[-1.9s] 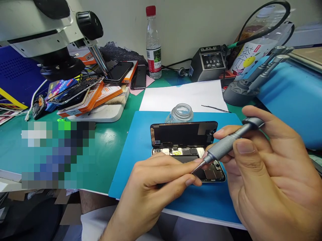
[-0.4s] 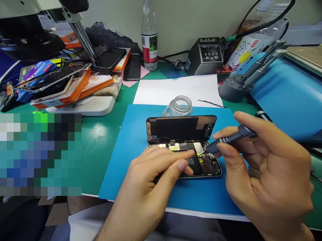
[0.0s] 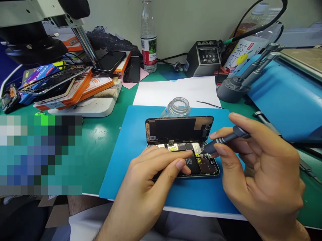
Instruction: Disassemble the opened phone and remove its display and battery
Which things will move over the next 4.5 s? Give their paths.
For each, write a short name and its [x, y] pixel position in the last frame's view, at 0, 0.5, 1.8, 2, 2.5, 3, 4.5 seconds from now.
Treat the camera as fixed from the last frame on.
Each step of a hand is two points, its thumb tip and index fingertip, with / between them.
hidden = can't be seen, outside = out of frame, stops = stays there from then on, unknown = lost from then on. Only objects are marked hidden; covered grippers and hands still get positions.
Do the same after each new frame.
gray metal precision screwdriver: [224, 139] [224, 140] [220, 143] [223, 146] [243, 144] [228, 151] [231, 147]
left hand: [183, 158]/[195, 170] [182, 158]/[194, 172] [183, 157]/[195, 172] [187, 160]/[201, 159] [193, 168]/[206, 169] [196, 174]/[207, 179] [189, 171]/[208, 166]
right hand: [213, 145]/[229, 113] [210, 145]/[227, 112] [221, 144]/[231, 121] [213, 145]/[229, 119] [268, 139]/[280, 102] [230, 151]/[251, 115] [235, 146]/[255, 112]

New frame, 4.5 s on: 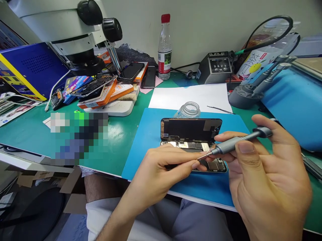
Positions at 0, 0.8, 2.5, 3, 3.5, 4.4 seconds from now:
gray metal precision screwdriver: [234, 143] [234, 144] [224, 137] [227, 132] [225, 134] [220, 138]
left hand: [198, 161]/[214, 158] [201, 163]/[215, 158] [168, 138]/[161, 165] [169, 137]/[177, 158] [196, 153]/[203, 143] [195, 157]/[205, 145]
right hand: [236, 141]/[255, 115] [237, 142]/[253, 117] [229, 141]/[230, 118] [219, 139]/[236, 110] unknown

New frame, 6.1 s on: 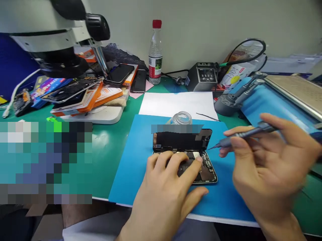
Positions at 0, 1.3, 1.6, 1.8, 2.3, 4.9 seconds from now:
gray metal precision screwdriver: [242, 136] hidden [210, 137] [197, 137] [194, 138] [201, 143]
left hand: [205, 186]/[202, 160] [165, 175]/[169, 161] [165, 166]/[172, 167] [165, 167]/[174, 160] [166, 165]/[174, 160] [169, 167]/[176, 166]

